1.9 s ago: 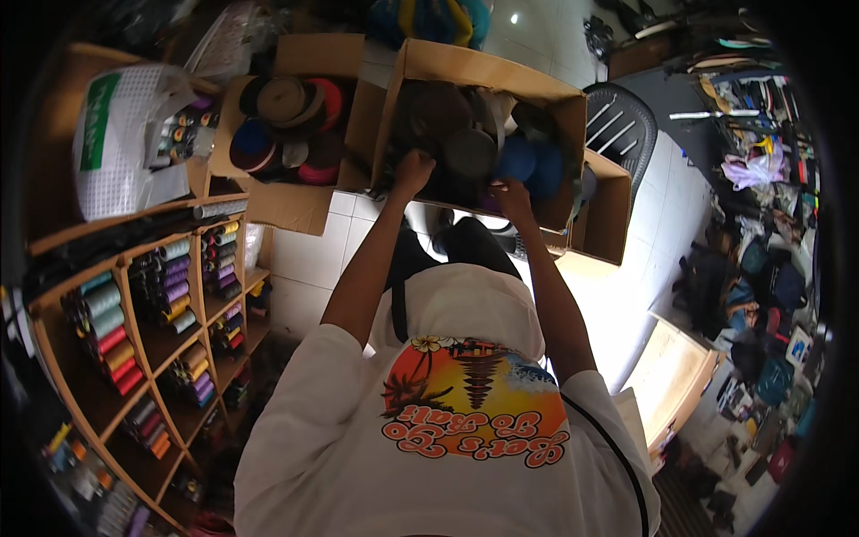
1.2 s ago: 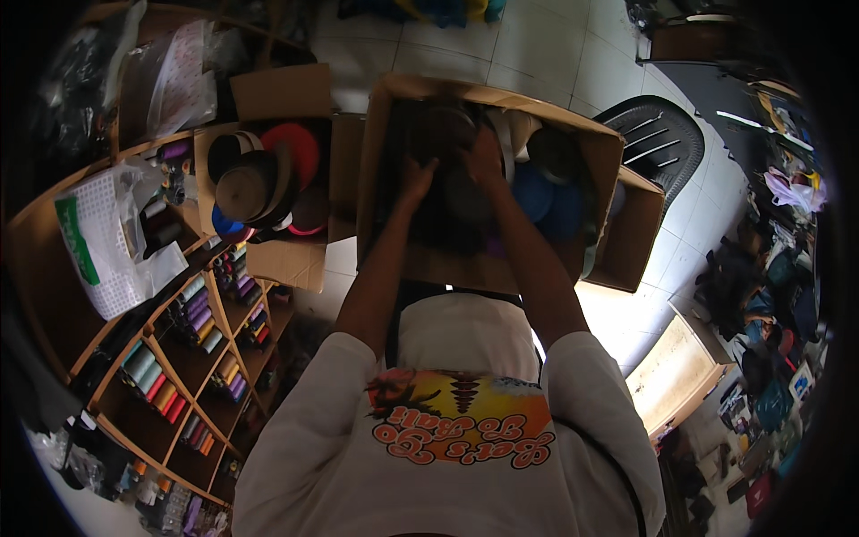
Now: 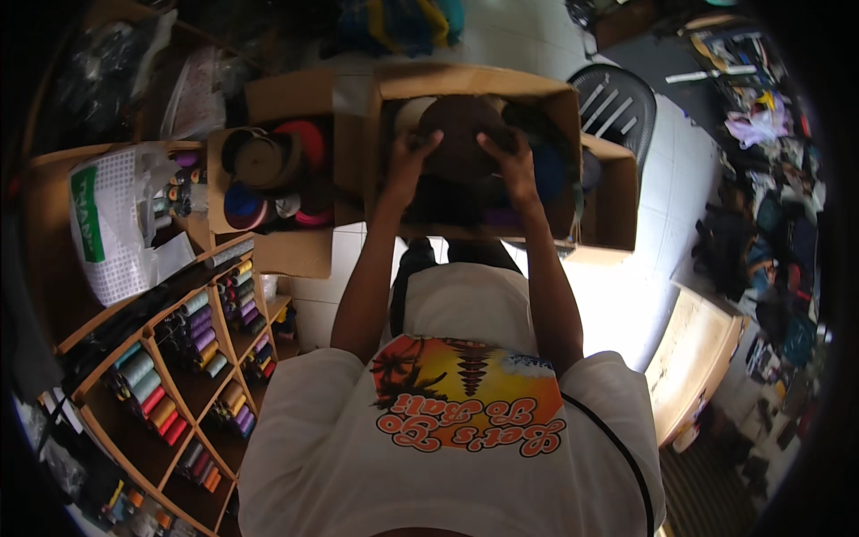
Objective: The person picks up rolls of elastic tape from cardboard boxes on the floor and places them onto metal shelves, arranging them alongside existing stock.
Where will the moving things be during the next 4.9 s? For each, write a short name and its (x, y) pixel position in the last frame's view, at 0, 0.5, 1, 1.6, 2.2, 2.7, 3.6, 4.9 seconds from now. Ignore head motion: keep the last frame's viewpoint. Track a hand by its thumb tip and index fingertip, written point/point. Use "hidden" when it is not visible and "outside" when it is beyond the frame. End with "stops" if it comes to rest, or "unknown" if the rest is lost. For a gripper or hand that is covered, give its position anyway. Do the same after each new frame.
dark brown tape roll: (462, 134) (544, 254) (622, 337) (708, 300) (766, 250) (796, 209) hidden hidden
left hand: (440, 136)/(427, 127) (541, 247)/(527, 224) (625, 331)/(615, 308) (707, 295)/(697, 277) (766, 245)/(763, 227) (797, 206)/(792, 186) unknown
right hand: (482, 138)/(496, 129) (572, 260)/(560, 246) (629, 344)/(628, 334) (709, 315)/(706, 305) (762, 268)/(764, 258) (788, 221)/(796, 206) unknown

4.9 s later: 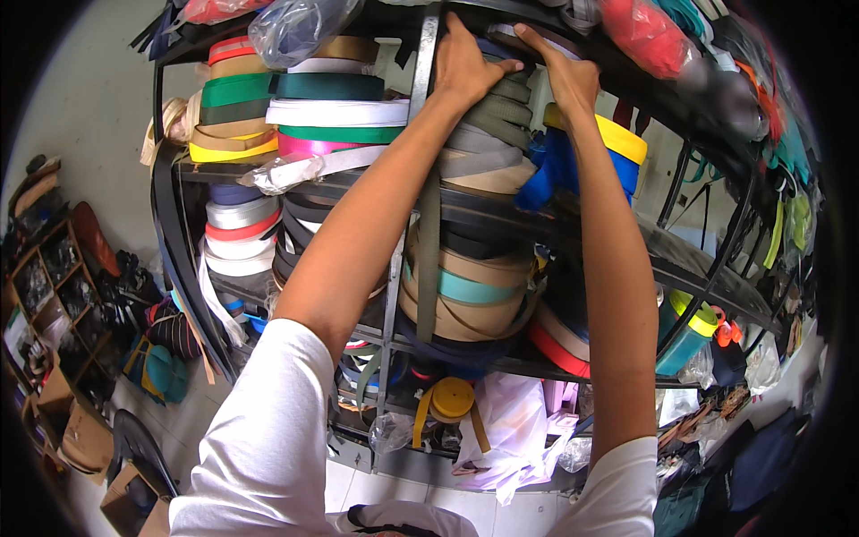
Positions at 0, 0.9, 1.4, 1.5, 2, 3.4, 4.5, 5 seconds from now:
dark brown tape roll: (532, 40) (489, 28) (494, 24) (494, 24) (494, 24) hidden hidden hidden
left hand: (522, 69)/(464, 22) (513, 40)/(458, 45) (493, 49)/(444, 30) (491, 55)/(450, 33) (175, 351)/(182, 333) unknown
right hand: (523, 34)/(564, 59) (521, 27)/(521, 35) (526, 42)/(550, 54) (518, 52)/(546, 56) (225, 348)/(227, 343) unknown

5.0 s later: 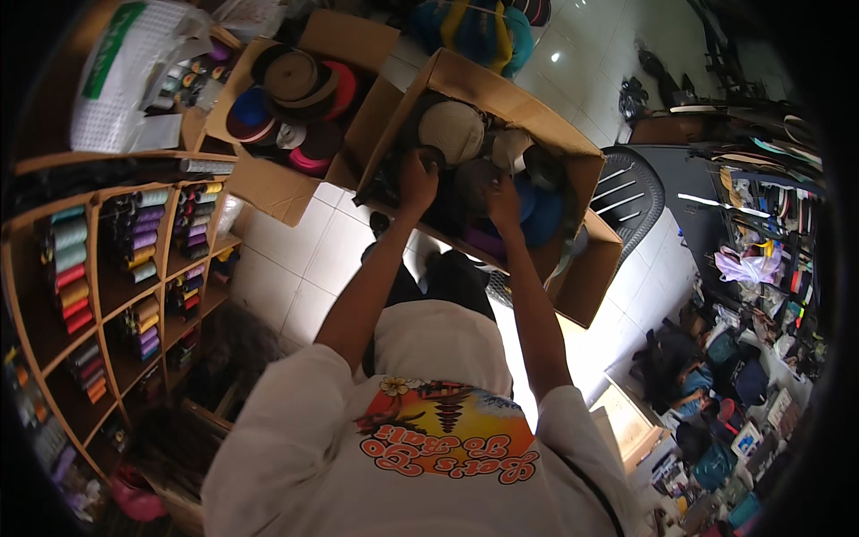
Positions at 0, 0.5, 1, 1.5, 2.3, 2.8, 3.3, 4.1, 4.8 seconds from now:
beige tape roll: (451, 132) (448, 141) (455, 133) (471, 193) (550, 457) (612, 465) (664, 447) (742, 381) (805, 329)
left hand: (433, 162)/(424, 150) (430, 142)/(410, 134) (434, 138)/(417, 132) (458, 188)/(445, 155) (578, 428)/(567, 419) (625, 445)/(620, 431) (682, 433)/(676, 422) (750, 375)/(752, 362) (812, 321)/(812, 311)
right hand: (481, 187)/(496, 171) (456, 149)/(480, 147) (468, 135)/(493, 130) (494, 209)/(509, 203) (557, 470)/(555, 455) (600, 478)/(601, 468) (666, 460)/(669, 452) (742, 388)/(741, 382) (797, 339)/(804, 339)

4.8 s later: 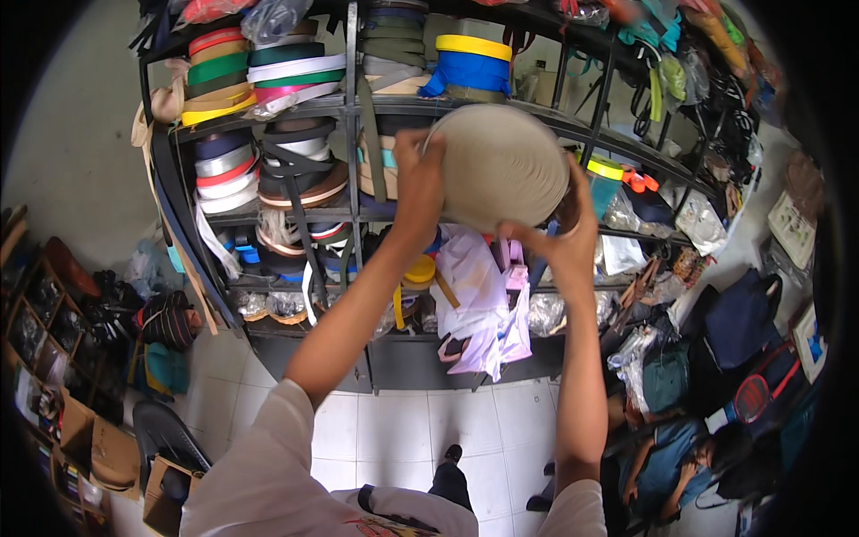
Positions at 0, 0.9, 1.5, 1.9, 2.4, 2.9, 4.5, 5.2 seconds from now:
beige tape roll: (497, 168) (485, 31) (476, 28) (475, 26) (475, 26) hidden hidden hidden
left hand: (441, 131)/(436, 136) (493, 16)/(471, 23) (485, 29)/(435, 25) (461, 28)/(426, 28) (350, 412)/(346, 407) outside unknown
right hand: (506, 227)/(562, 160) (512, 25)/(507, 25) (501, 27)/(487, 30) (505, 36)/(510, 44) (354, 351)/(353, 348) outside unknown

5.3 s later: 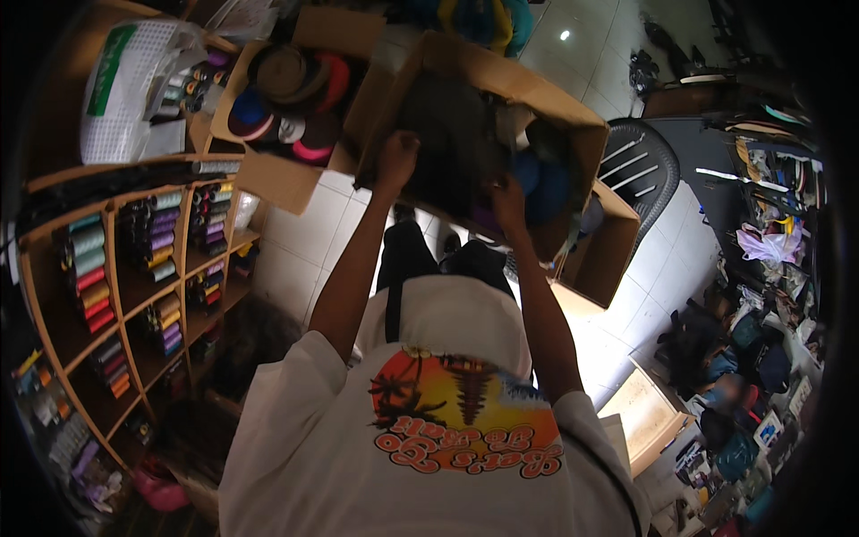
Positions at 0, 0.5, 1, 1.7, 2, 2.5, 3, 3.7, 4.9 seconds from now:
large gray tape roll: (442, 109) (442, 109) (446, 119) (531, 141) (594, 168) (637, 285) (658, 436) (631, 503) (711, 467)
left hand: (419, 144)/(414, 139) (422, 126)/(406, 131) (414, 130)/(398, 133) (467, 157)/(446, 126) (555, 153)/(591, 67) (640, 228)/(662, 174) (673, 389)/(699, 344) (650, 504)/(675, 494) (721, 454)/(725, 438)
right hand: (486, 183)/(494, 172) (467, 140)/(486, 143) (465, 126)/(483, 127) (568, 200)/(599, 189) (633, 245)/(669, 219) (654, 332)/(694, 321) (632, 431)/(641, 415) (618, 506)/(635, 491) (692, 465)/(694, 464)

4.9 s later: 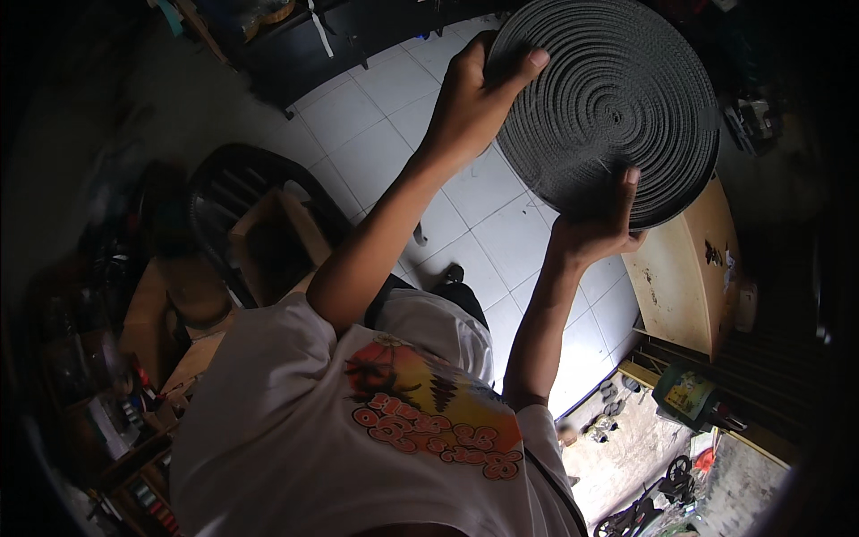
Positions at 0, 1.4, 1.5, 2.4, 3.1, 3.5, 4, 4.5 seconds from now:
large gray tape roll: (607, 113) outside outside hidden hidden hidden hidden hidden
left hand: (550, 66)/(527, 52) outside outside unknown
right hand: (624, 177)/(634, 165) outside outside unknown

